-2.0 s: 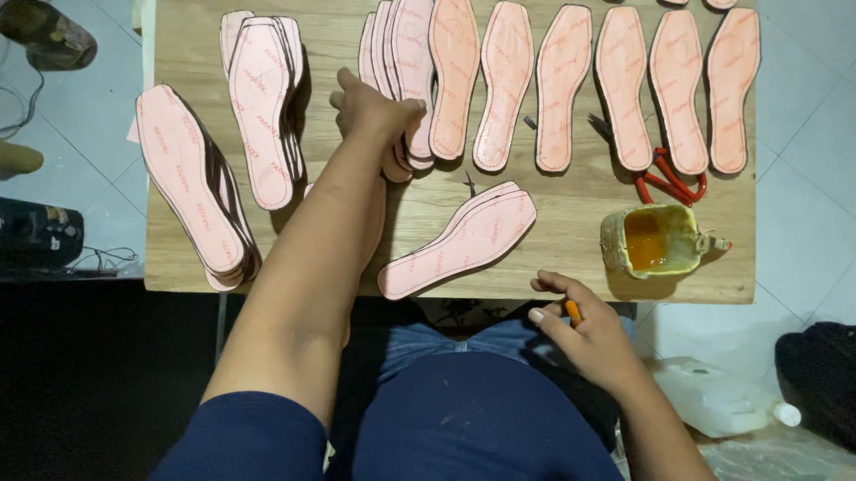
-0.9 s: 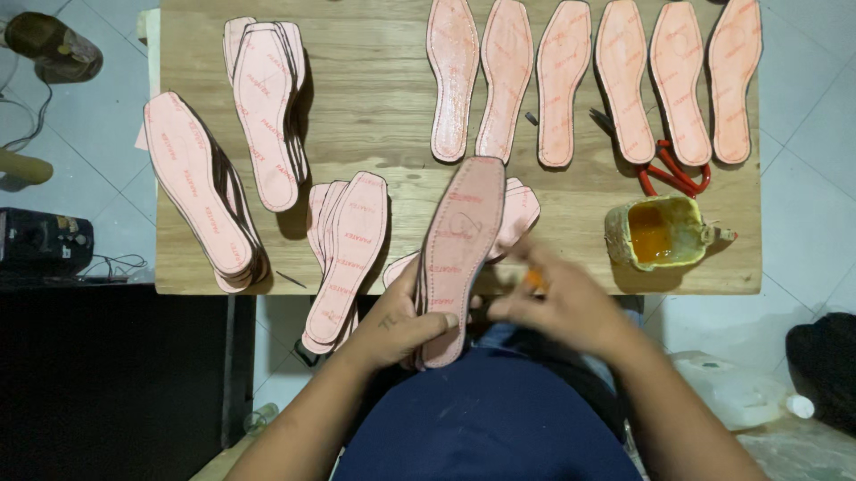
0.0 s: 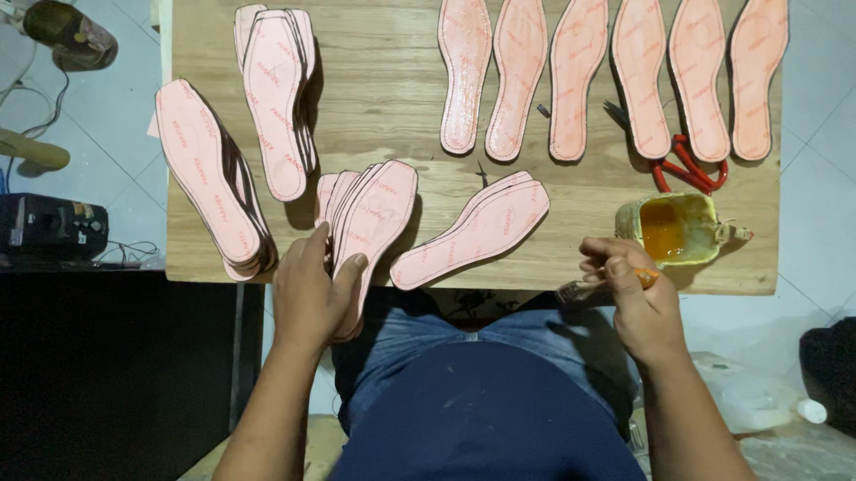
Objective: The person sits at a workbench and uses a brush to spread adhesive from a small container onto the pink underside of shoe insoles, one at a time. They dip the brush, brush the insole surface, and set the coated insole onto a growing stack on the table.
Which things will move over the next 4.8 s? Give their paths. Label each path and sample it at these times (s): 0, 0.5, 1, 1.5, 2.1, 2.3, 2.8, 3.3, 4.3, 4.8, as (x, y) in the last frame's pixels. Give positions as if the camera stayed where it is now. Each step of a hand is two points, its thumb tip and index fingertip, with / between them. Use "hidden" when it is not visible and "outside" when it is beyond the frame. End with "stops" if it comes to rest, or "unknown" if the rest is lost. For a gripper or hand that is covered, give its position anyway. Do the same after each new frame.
glue brush with orange-tipped handle: (609, 282) (600, 308) (614, 322) (622, 326) (647, 331) (638, 324) (625, 314) (602, 308) (606, 305) (746, 256)
stack of pink insoles: (366, 240) (386, 228) (386, 228) (386, 228) (386, 228) (418, 249) (412, 256) (404, 252) (372, 242) (403, 281)
pink insole: (475, 240) (475, 240) (475, 240) (475, 240) (475, 240) (475, 240) (475, 240) (475, 240) (475, 240) (508, 255)
left hand: (362, 258)/(324, 222) (461, 173)/(443, 111) (471, 164)/(440, 114) (476, 163)/(450, 124) (480, 215)/(457, 175) (457, 282)/(416, 225) (429, 303)/(383, 246) (406, 305)/(346, 254) (361, 273)/(341, 260) (451, 311)/(440, 258)
right hand: (616, 257)/(589, 245) (604, 284)/(580, 271) (617, 299)/(594, 284) (622, 302)/(602, 287) (631, 313)/(613, 295) (620, 308)/(603, 290) (603, 298)/(588, 281) (577, 297)/(563, 280) (585, 292)/(571, 275) (731, 252)/(746, 241)

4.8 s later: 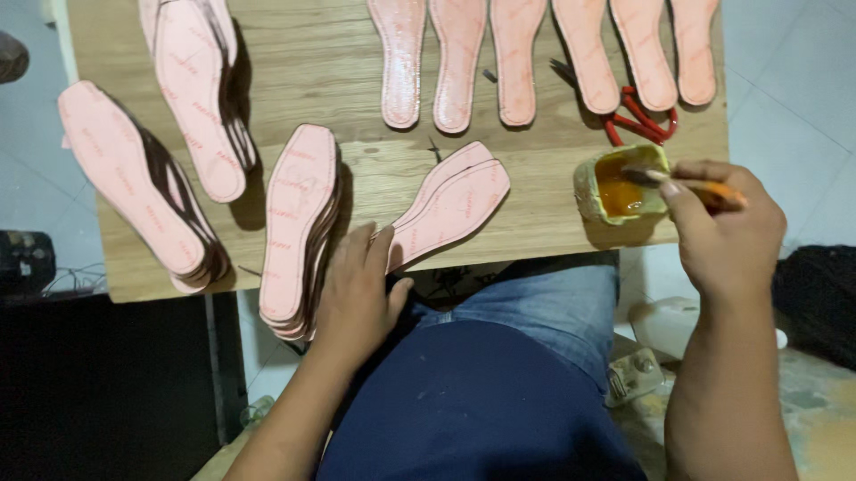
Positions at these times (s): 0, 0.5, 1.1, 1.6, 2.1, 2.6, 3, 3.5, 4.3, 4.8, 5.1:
glue brush with orange-tipped handle: (685, 187) (683, 188) (685, 232) (658, 246) (576, 277) (589, 255) (582, 251) (571, 236) (587, 221) (588, 217) (589, 229)
pink insole: (445, 216) (454, 219) (380, 230) (416, 294) (427, 314) (432, 316) (431, 317) (434, 312) stops
left hand: (405, 284)/(385, 231) (415, 280)/(402, 232) (380, 325)/(384, 240) (398, 279)/(424, 205) (409, 311)/(429, 233) (426, 327)/(444, 251) (417, 313)/(431, 237) (426, 305)/(447, 234) (426, 310)/(447, 237) (426, 319)/(453, 248) (419, 308)/(440, 240)
right hand: (670, 186)/(684, 173) (665, 196)/(678, 175) (688, 217)/(685, 219) (649, 254)/(641, 228) (537, 263)/(557, 244) (544, 248)/(560, 224) (538, 240)/(554, 218) (533, 238)/(542, 211) (553, 216)/(560, 197) (562, 212)/(565, 193) (553, 218)/(558, 209)

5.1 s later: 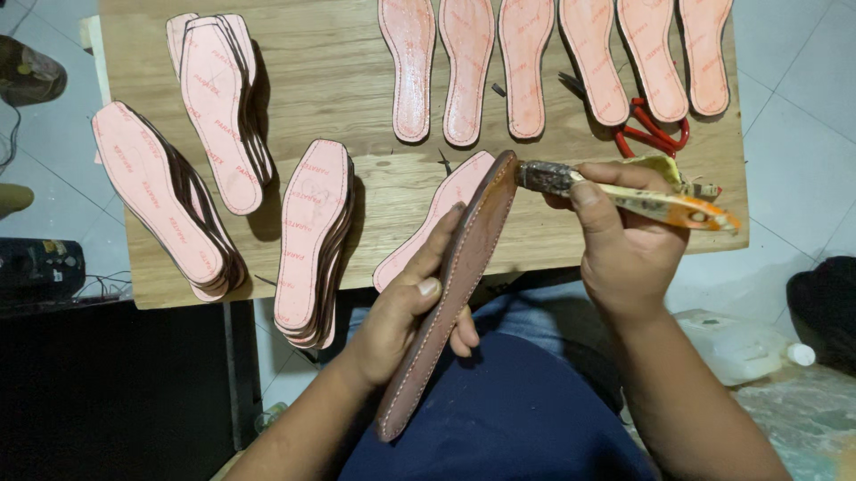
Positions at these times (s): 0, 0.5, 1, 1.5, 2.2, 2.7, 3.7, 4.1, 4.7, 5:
glue brush with orange-tipped handle: (626, 199) (592, 222) (615, 194) (594, 212) (572, 235) (555, 262) (548, 278) (541, 299) (516, 347) (665, 271)
pink insole: (451, 291) (456, 285) (454, 289) (455, 286) (453, 278) (448, 260) (443, 233) (431, 214) (420, 213) (426, 234)
left hand: (432, 286)/(456, 215) (440, 274)/(462, 204) (436, 271)/(456, 205) (440, 263)/(463, 197) (437, 242)/(452, 184) (425, 230)/(440, 172) (425, 212)/(439, 157) (412, 195)/(416, 148) (403, 191)/(410, 160) (404, 202)/(449, 184)
right hand: (584, 187)/(590, 177) (549, 217)/(558, 194) (574, 192)/(588, 170) (555, 215)/(559, 188) (531, 245)/(531, 219) (513, 270)/(513, 242) (503, 288)/(499, 259) (492, 309)/(489, 279) (469, 349)/(462, 324) (584, 233)/(596, 204)

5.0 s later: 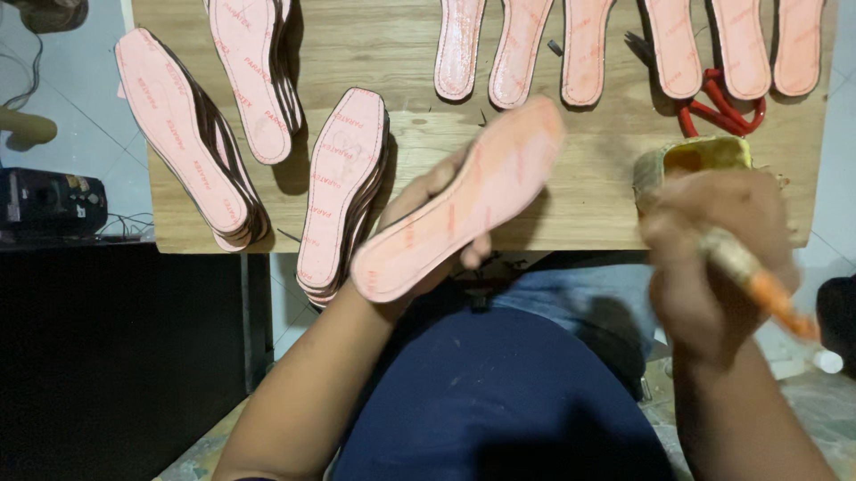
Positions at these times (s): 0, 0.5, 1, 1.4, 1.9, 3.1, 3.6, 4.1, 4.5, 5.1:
glue brush with orange-tipped handle: (736, 267) (661, 186) (742, 176) (755, 175) (729, 219) (671, 220) (669, 192) (699, 121) (668, 135) (628, 172)
pink insole: (461, 203) (468, 191) (439, 183) (467, 204) (522, 231) (519, 223) (518, 212) (500, 234) (491, 234) (486, 220)
left hand: (443, 167)/(491, 151) (373, 166)/(445, 140) (413, 201)/(436, 164) (452, 223)/(448, 162) (503, 259)/(471, 146) (517, 268)/(513, 153) (516, 236)/(505, 123) (496, 161)/(516, 78) (490, 147)/(508, 71) (468, 132)/(487, 59)
right hand: (645, 218)/(664, 187) (619, 216)/(652, 154) (709, 178)/(729, 163) (723, 180)/(798, 150) (709, 222)/(687, 205) (629, 227)/(626, 201) (620, 201)/(626, 171) (644, 112)/(649, 92) (614, 133)/(614, 114) (575, 172)/(576, 147)

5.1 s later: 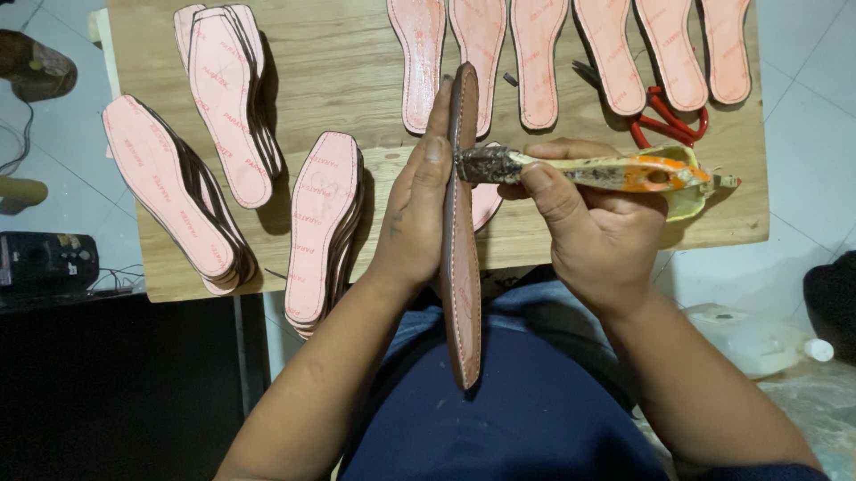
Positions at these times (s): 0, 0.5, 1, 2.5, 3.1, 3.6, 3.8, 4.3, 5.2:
glue brush with orange-tipped handle: (584, 170) (567, 224) (687, 178) (600, 218) (598, 221) (581, 268) (596, 256) (571, 274) (572, 231)
pink insole: (461, 227) (449, 222) (404, 238) (484, 217) (486, 219) (477, 205) (478, 211) (469, 204) (471, 217)
left hand: (434, 147)/(447, 82) (418, 147)/(430, 96) (362, 187)/(434, 168) (447, 213)/(491, 149) (459, 198)/(491, 146) (446, 175)/(481, 129) (448, 179)/(480, 141) (438, 166)/(472, 138) (435, 198)/(502, 171)
right hand: (537, 174)/(536, 152) (532, 236)/(525, 219) (660, 183)/(724, 150) (581, 217)/(576, 201) (565, 226)/(567, 200) (540, 273)/(548, 243) (551, 257)/(559, 237) (533, 285)/(530, 257) (524, 234)/(527, 213)

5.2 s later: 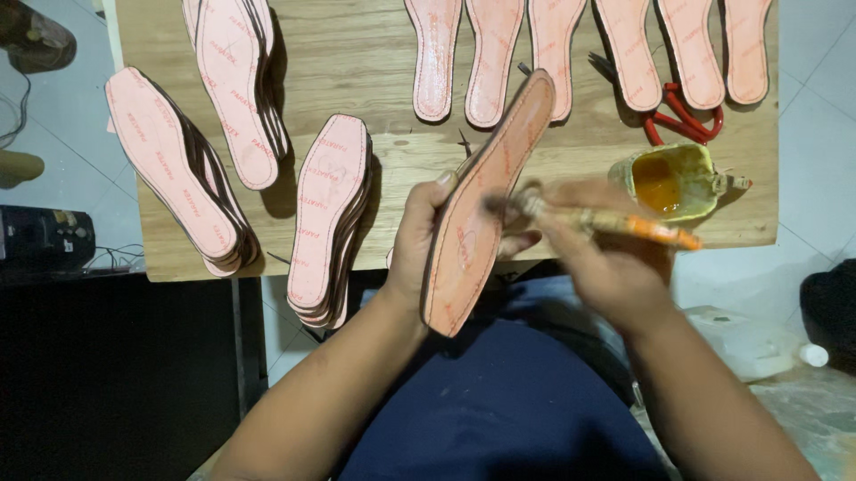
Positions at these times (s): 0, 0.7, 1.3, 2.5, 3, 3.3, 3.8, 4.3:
glue brush with orange-tipped handle: (591, 220) (549, 240) (643, 236) (620, 245) (698, 190) (759, 204) (691, 234) (618, 256)
pink insole: (483, 204) (451, 251) (385, 98) (384, 55) stops
pink insole: (406, 253) (406, 253) (406, 253) (406, 253) (482, 198) (458, 208) (510, 249) (508, 241)
left hand: (447, 181)/(518, 157) (414, 232)/(472, 203) (312, 88)/(390, 57) (412, 149)/(407, 143) (465, 252)/(437, 188) (458, 243)/(463, 196) (517, 245)/(478, 184) (504, 217)/(484, 194)
right hand: (539, 223)/(545, 200) (514, 244)/(512, 226) (625, 235)/(617, 220) (600, 248)/(596, 233) (673, 193)/(720, 168) (724, 208)/(738, 195) (691, 238)/(666, 226) (576, 265)/(577, 241)

